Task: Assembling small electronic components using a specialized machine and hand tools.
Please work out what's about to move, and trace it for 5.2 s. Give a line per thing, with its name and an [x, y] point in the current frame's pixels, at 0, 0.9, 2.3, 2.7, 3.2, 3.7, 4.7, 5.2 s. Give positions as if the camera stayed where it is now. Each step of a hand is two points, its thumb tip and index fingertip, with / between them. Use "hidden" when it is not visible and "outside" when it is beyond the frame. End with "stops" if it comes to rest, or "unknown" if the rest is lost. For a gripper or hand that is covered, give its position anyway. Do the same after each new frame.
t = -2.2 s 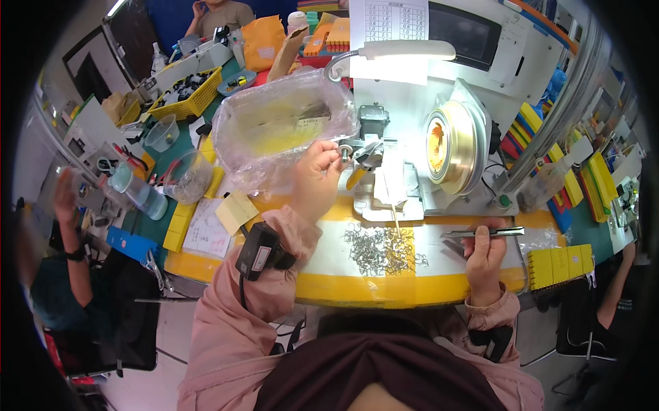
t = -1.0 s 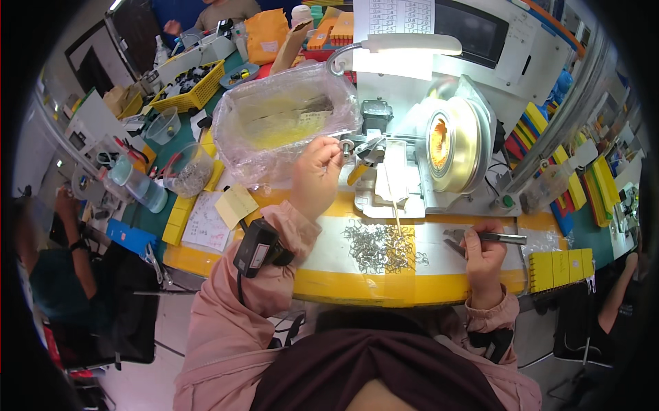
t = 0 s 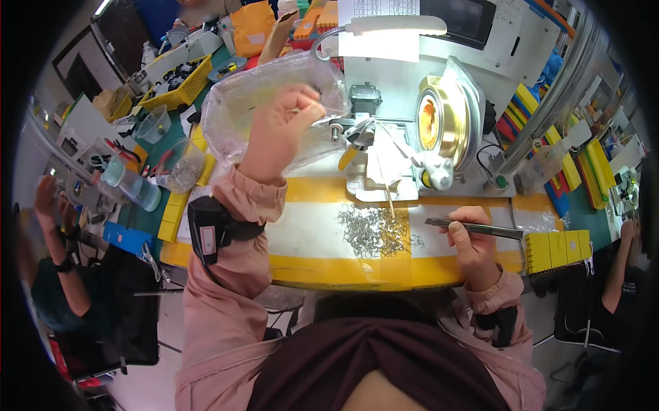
metal tweezers: [476, 227] [411, 170] hidden hidden hidden [476, 212] stops
small fishhook with thin line: [322, 109] [377, 98] [374, 173] [379, 129] [378, 130] [409, 187] [394, 184] [391, 179]
left hand: [321, 110]/[323, 116] [363, 87]/[371, 93] [245, 67]/[270, 59] [328, 106]/[329, 131] [354, 115]/[334, 109] [385, 185]/[406, 161] [383, 184]/[393, 181] [383, 180]/[388, 176]
right hand: [453, 226]/[452, 221] [384, 143]/[396, 135] [379, 179]/[373, 166] [379, 121]/[381, 127] [386, 115]/[385, 122] [421, 180]/[424, 189] [413, 190]/[404, 202] [475, 224]/[476, 215]

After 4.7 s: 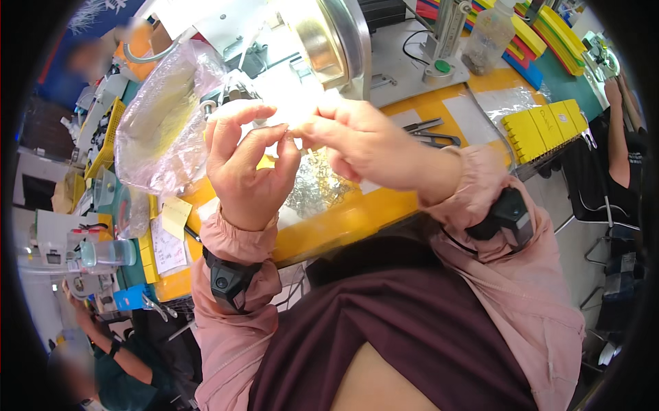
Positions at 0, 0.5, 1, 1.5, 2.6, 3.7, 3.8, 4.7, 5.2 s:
black thread snips: [435, 139] [435, 139] [414, 135] [325, 137] [442, 141] stops
white squeeze bottle with teal nozzle: hidden hidden hidden hidden outside [287, 1] outside [566, 11] outside
small fishhook with thin line: [288, 130] [289, 125] [301, 122] [302, 121] [291, 124] [299, 115] [301, 114] [282, 115] [268, 118]
left hand: [279, 135]/[283, 128] [282, 129]/[282, 124] [299, 130]/[293, 126] [305, 130]/[299, 126] [288, 130]/[282, 130] [300, 124]/[288, 127] [303, 123]/[290, 126] [281, 123]/[280, 122] [263, 122]/[262, 121]
right hand: [312, 125]/[313, 143] [433, 128]/[429, 117] [437, 139]/[437, 131] [348, 143]/[343, 132] outside [272, 25]/[270, 29] [284, 22]/[281, 26] [568, 5]/outside outside

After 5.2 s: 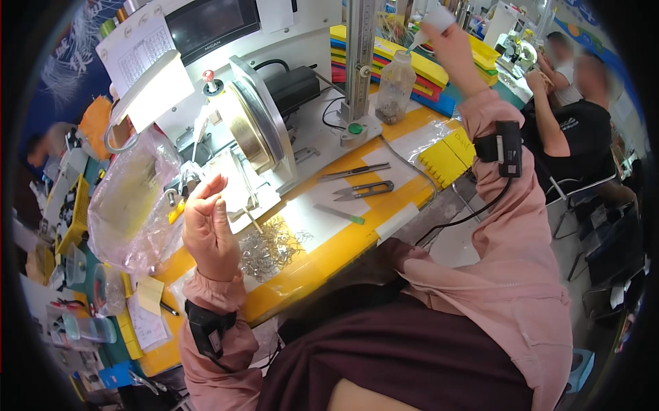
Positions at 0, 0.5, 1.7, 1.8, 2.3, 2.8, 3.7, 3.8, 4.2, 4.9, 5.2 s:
flat metal blade with green end: [340, 214] [342, 210] [250, 184] [249, 186] [245, 178] [252, 148] [244, 150] [243, 150] [246, 147] [287, 158] [265, 181]
small fishhook with thin line: [222, 197] [236, 185] [243, 192] [244, 192] [242, 190] [244, 188] [244, 188] [243, 189] [244, 189] [247, 192] [245, 195]
left hand: [219, 201]/[218, 200] [231, 186]/[234, 189] [239, 193]/[234, 196] [238, 192]/[235, 198] [234, 195]/[233, 189] [241, 195]/[237, 187] [241, 196]/[235, 184] [241, 197]/[234, 184] [245, 197]/[235, 187] [243, 196]/[239, 194] [241, 196]/[239, 195]
right hand: [422, 24]/[429, 29] [369, 210]/[370, 205] [271, 212]/[262, 185] [267, 212]/[258, 187] [261, 200]/[255, 176] [264, 174]/[260, 174] [264, 170]/[263, 170] [263, 170]/[262, 170] [263, 166]/[263, 169] [312, 183]/[309, 184] [300, 204]/[293, 194]

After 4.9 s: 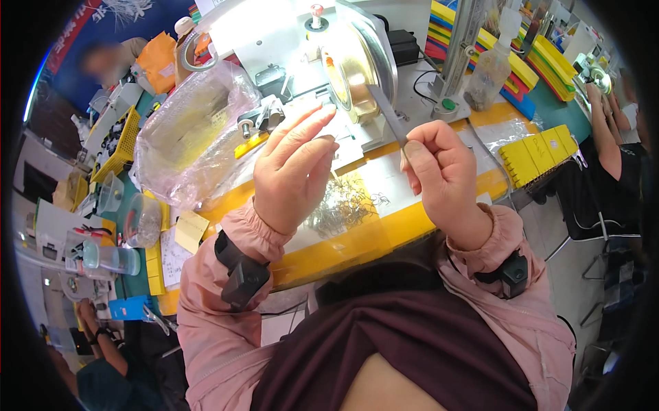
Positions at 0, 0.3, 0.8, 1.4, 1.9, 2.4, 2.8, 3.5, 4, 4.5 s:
flat metal blade with green end: [389, 115] [359, 134] [342, 137] [347, 124] [424, 178] stops
small fishhook with thin line: [336, 142] [333, 144] [330, 143] [328, 141] [322, 134] [284, 142] hidden hidden hidden hidden
left hand: [329, 144]/[327, 141] [327, 145]/[327, 142] [325, 145]/[323, 142] [322, 138]/[321, 135] [318, 139]/[316, 136] [285, 154]/[256, 144] [363, 232]/[358, 222] [391, 164]/[387, 156] [411, 222]/[413, 214] [355, 167]/[353, 154]
right hand: [410, 148]/[405, 148] [392, 166]/[386, 154] [366, 158]/[372, 143] [366, 144]/[377, 134] [457, 139]/[463, 129] [447, 42]/[453, 48] [459, 216]/[460, 205] [447, 160]/[451, 85] [493, 50]/[484, 52] outside

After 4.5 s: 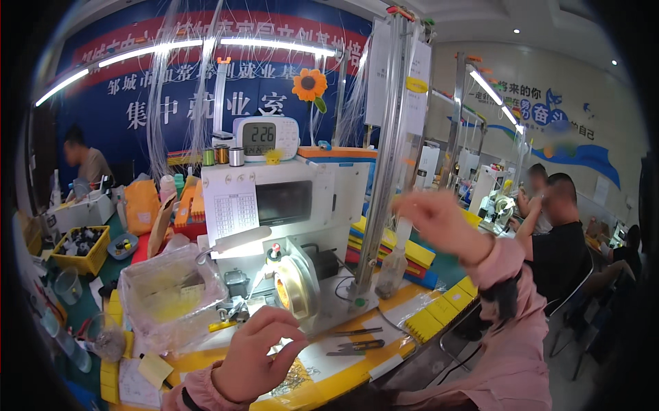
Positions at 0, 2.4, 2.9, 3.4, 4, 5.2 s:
small fishhook with thin line: hidden hidden hidden hidden [450, 172] [436, 184]
right hand: [403, 206]/[400, 201] [436, 310]/[445, 305] [463, 188]/[458, 199] [456, 153]/[462, 174] [485, 146]/[478, 192] [449, 187]/[442, 184]

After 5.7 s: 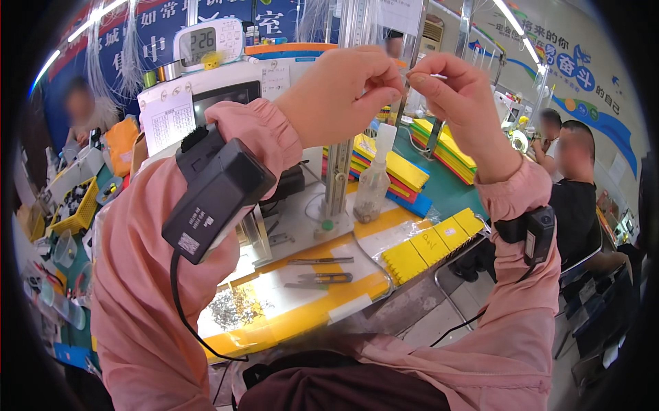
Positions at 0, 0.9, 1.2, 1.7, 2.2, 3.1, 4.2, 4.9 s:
left hand: [389, 95]/[390, 90] [369, 301]/[372, 295] [397, 283]/[398, 280] [394, 276]/[394, 275] [393, 279]/[395, 275] [405, 295]/[411, 261] [218, 341]/[204, 313] [190, 343]/[184, 329]

